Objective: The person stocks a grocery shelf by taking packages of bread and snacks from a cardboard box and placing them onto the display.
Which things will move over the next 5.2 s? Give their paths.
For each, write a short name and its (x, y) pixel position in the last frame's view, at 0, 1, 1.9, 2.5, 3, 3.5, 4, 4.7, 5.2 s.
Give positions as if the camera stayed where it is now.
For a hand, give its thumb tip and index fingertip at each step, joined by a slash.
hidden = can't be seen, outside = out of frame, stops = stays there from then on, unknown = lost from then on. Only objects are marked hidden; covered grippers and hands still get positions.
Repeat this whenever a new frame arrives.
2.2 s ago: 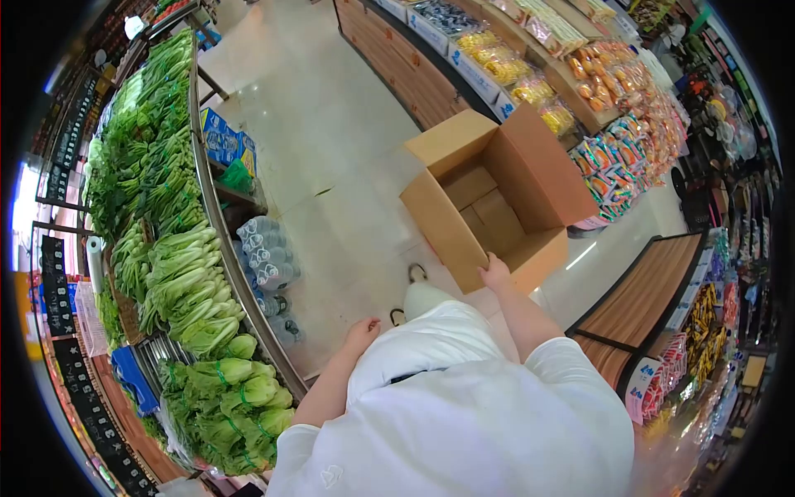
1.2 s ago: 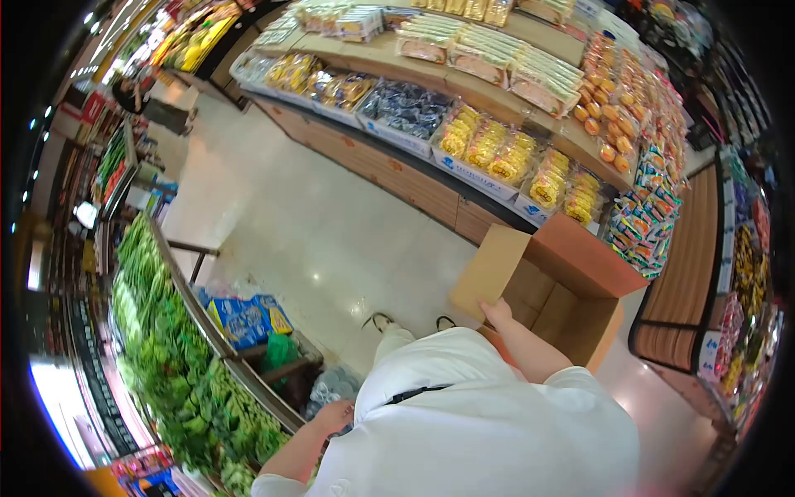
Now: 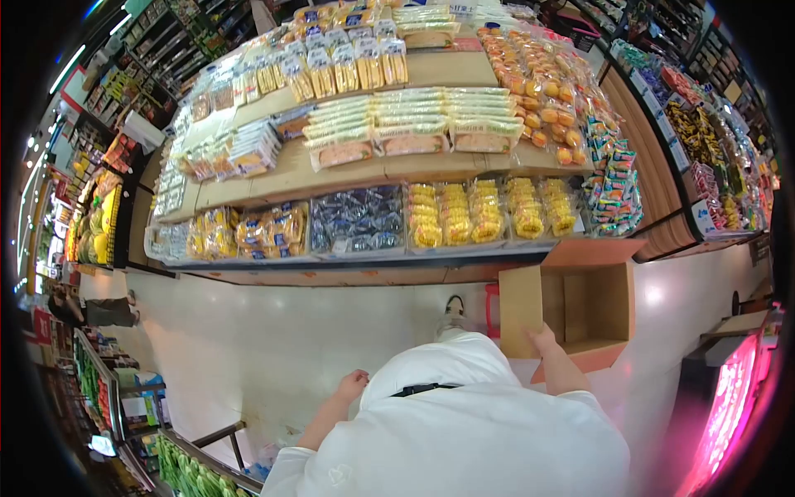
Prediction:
single pale green bread packet: (340, 152) (346, 151) (420, 184) (418, 171) (406, 144) stops
bunch of pale green bread packets: (338, 134) (338, 134) (354, 142) (332, 150) (323, 143) (391, 184) (525, 297) (544, 284) (523, 290)
left hand: (366, 378)/(366, 376) (332, 144)/(331, 119) (337, 154)/(334, 137) (315, 160)/(314, 141) (313, 156)/(312, 141) (382, 196)/(390, 185) (483, 248)/(492, 245) (557, 252)/(565, 246) (557, 249)/(563, 242)
right hand: (524, 330)/(534, 321) (526, 307)/(541, 292) (424, 185)/(426, 187) (421, 154)/(415, 164) (405, 132)/(396, 135) (378, 179)/(406, 176) (542, 295)/(543, 299) (557, 279)/(552, 288) (515, 283)/(515, 291)

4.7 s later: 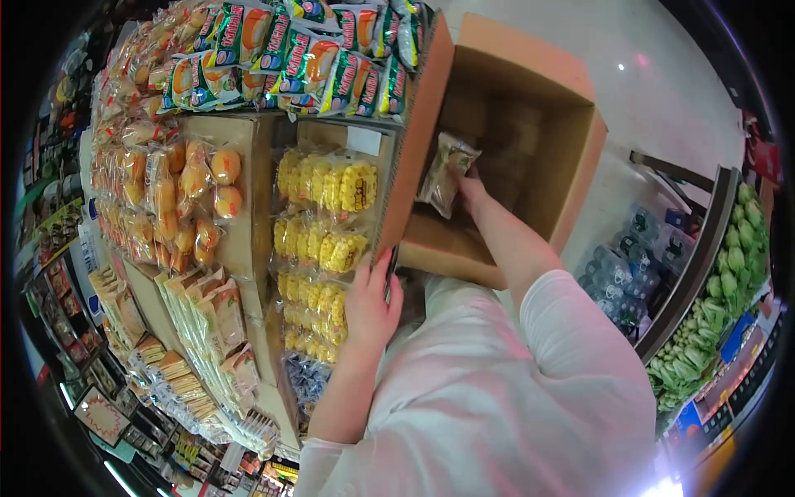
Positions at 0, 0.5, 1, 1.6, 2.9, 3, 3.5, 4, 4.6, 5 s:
bunch of pale green bread packets: (233, 397) (233, 397) (233, 397) (233, 396) (335, 437) (358, 422) (485, 179) (472, 182) stops
left hand: (392, 279)/(388, 253) (387, 283)/(379, 257) (355, 401)/(349, 393) (249, 409)/(230, 410) (345, 461)/(309, 449) (371, 456)/(336, 440) (397, 281)/(380, 253) (395, 264)/(374, 238) (394, 261)/(376, 236) (387, 288)/(372, 264)
right hand: (448, 165)/(458, 163) (430, 199)/(441, 191) (458, 227)/(452, 216) (385, 378)/(381, 376) (344, 464)/(340, 434) (358, 449)/(358, 417) (492, 174)/(507, 170) (470, 190)/(491, 181) (470, 183)/(480, 164) (456, 205)/(455, 210)

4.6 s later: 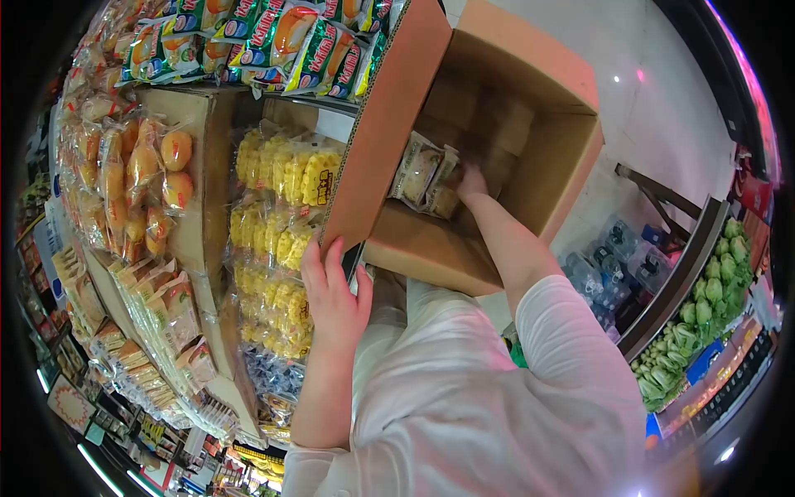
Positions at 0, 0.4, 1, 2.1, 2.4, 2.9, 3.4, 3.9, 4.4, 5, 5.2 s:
bunch of pale green bread packets: (189, 364) (189, 364) (189, 364) (194, 369) (207, 395) (428, 305) (479, 201) (479, 195) (477, 204) (464, 235) (464, 235)
left hand: (357, 269)/(338, 240) (347, 299)/(331, 273) (280, 409)/(273, 407) (207, 387)/(192, 390) (223, 420)/(204, 405) (355, 375)/(344, 354) (331, 262)/(344, 221) (323, 260)/(345, 215) (327, 278)/(334, 239) (284, 406)/(276, 397) (264, 419)/(259, 415)
right hand: (449, 180)/(461, 160) (431, 202)/(429, 207) (448, 249)/(443, 245) (363, 383)/(363, 373) (326, 405)/(322, 389) (429, 328)/(456, 288) (476, 192)/(499, 189) (482, 188)/(491, 157) (474, 174)/(481, 166) (360, 344)/(353, 336) (338, 387)/(336, 379)

